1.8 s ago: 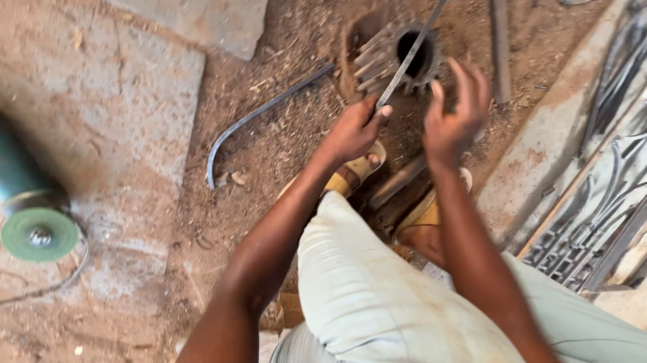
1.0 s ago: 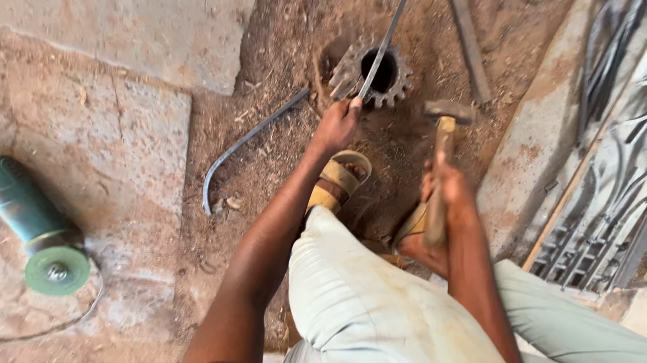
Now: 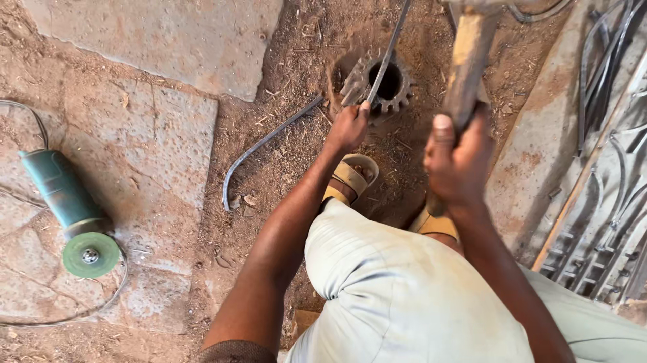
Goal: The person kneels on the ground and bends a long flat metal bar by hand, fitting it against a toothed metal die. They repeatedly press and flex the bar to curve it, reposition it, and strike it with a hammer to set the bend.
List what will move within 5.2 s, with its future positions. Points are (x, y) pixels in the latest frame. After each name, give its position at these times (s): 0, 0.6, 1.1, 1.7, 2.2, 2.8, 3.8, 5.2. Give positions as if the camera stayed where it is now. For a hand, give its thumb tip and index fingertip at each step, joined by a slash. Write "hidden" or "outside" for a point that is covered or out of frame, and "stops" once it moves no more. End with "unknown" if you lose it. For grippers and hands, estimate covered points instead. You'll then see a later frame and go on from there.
curved flat metal bar: (389, 52) (388, 51) (367, 66) (265, 143) (268, 142) (274, 136) (269, 142) (273, 143)
wooden-handled hammer: (464, 81) (439, 143) (387, 174) stops
left hand: (369, 99)/(363, 122) (370, 100)/(362, 112) (319, 121)/(320, 130) (231, 190)/(224, 183) (236, 188)/(226, 180) (237, 161)/(238, 167) (239, 200)/(227, 198) (245, 204)/(237, 202)
right hand: (435, 120)/(444, 121) (429, 155)/(418, 160) (381, 88)/(409, 50) (293, 121)/(287, 121) (298, 119)/(298, 118) (303, 114)/(298, 115) (335, 93)/(334, 93) (332, 95)/(334, 92)

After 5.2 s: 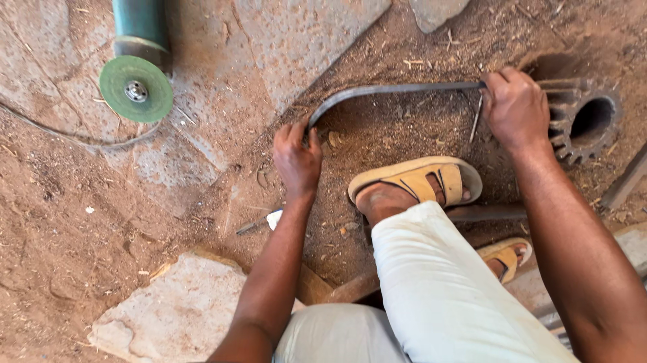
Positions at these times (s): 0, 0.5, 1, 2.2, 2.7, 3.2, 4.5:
left hand: (312, 130)/(305, 123) (316, 135)/(308, 136) (317, 137)/(309, 137) (309, 128)/(301, 130) (299, 130)/(296, 132) (306, 132)/(301, 134) (301, 121)/(295, 122)
right hand: (486, 84)/(489, 82) (488, 88)/(491, 80) (491, 86)/(494, 83) (462, 93)/(464, 75) (483, 78)/(480, 73) (489, 80)/(484, 78) (490, 85)/(481, 76)

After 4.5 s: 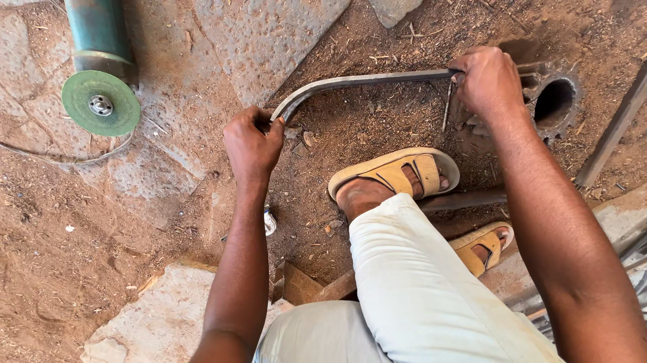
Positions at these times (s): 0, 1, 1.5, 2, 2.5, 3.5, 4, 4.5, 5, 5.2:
curved flat metal bar: (359, 80) (356, 83) (464, 33) (553, 87) (556, 67) (559, 68) (564, 69) (549, 83) (525, 93) (558, 68)
wooden-handled hammer: (480, 199) (480, 199) (480, 199) (480, 197) (501, 214) outside outside (621, 161) (562, 142) (543, 171)
left hand: (276, 122)/(270, 125) (285, 129)/(274, 129) (394, 112)/(379, 82) (472, 130)/(451, 148) (480, 110)/(460, 128) (501, 104)/(484, 118) (496, 106)/(472, 133) (512, 108)/(487, 132) (502, 107)/(484, 130) (485, 110)/(469, 130)
right hand: (460, 74)/(450, 66) (375, 95)/(376, 75) (456, 78)/(467, 65) (497, 174)/(496, 189) (510, 190)/(486, 187) outside (612, 182)/(596, 170) (582, 155)/(565, 156) (523, 151)/(528, 150) (527, 167)/(502, 160)

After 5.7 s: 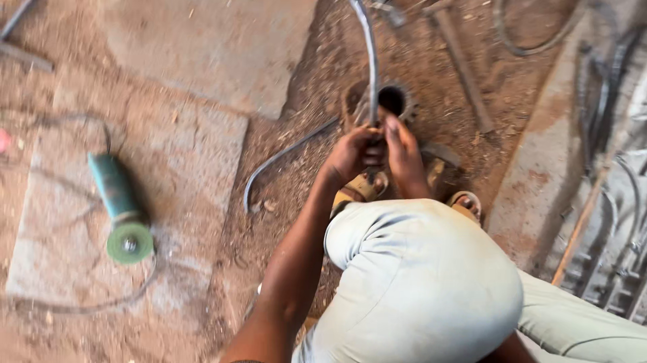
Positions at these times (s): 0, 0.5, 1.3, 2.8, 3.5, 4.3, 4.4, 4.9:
curved flat metal bar: (373, 76) (288, 152) (287, 160) (293, 160) stops
left hand: (372, 124)/(376, 134) (243, 207)/(215, 194) (258, 215)/(250, 212) (263, 219)/(259, 219) stops
right hand: (392, 126)/(381, 116) (312, 146)/(304, 140) (304, 151)/(302, 149) (346, 118)/(347, 119) (352, 115)/(358, 117) (359, 111)/(357, 116) stops

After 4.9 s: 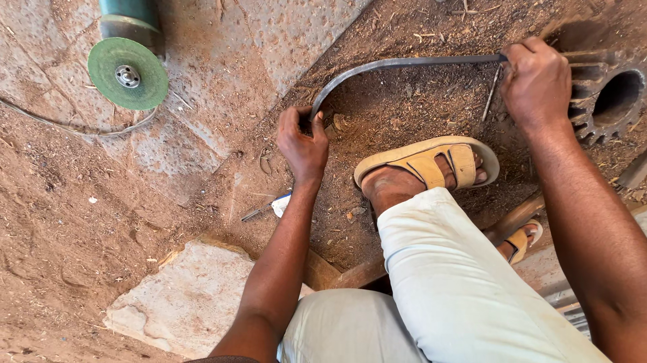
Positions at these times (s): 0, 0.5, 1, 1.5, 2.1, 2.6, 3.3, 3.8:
curved flat metal bar: (398, 61) (398, 62) (400, 63) (386, 62) (564, 71) (598, 98) (603, 87) (605, 55)
wooden-handled hammer: (521, 215) (521, 215) (521, 215) (521, 215) (521, 215) (490, 205) outside outside
left hand: (318, 114)/(312, 116) (319, 115)/(312, 116) (319, 116)/(314, 118) (315, 113)/(311, 114) (437, 118)/(429, 121) (517, 124)/(505, 118) (519, 104)/(492, 114) (498, 104)/(473, 114)
right hand: (521, 50)/(511, 54) (522, 53)/(513, 55) (520, 50)/(514, 52) (390, 70)/(386, 57) (567, 76)/(560, 59) (486, 186)/(489, 192) outside outside

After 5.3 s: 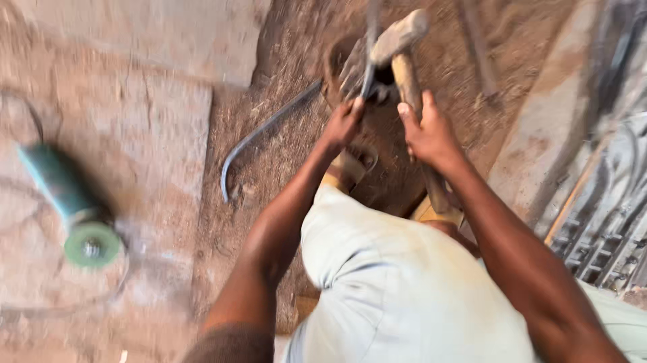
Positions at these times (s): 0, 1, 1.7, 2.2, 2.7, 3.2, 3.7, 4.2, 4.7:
curved flat metal bar: (371, 50) (263, 94) (391, 59) (394, 49) (388, 53) (387, 50) (387, 48) (290, 107) (269, 126)
wooden-handled hammer: (412, 101) (375, 175) (420, 157) (494, 116) (431, 80) (436, 155) (425, 158) (412, 174) (412, 174)
left hand: (366, 94)/(364, 115) (230, 157)/(247, 182) (352, 108)/(348, 119) (361, 95)/(356, 108) (361, 89)/(357, 100) (344, 94)/(349, 113) (337, 92)/(343, 108) (249, 151)/(263, 161) (235, 177)/(226, 174)
right hand: (404, 103)/(424, 92) (279, 76)/(268, 71) (400, 155)/(411, 167) (498, 135)/(482, 139) (417, 98)/(421, 101) (430, 148)/(422, 154) (419, 151)/(445, 139) (328, 74)/(324, 73) (294, 105)/(293, 104)

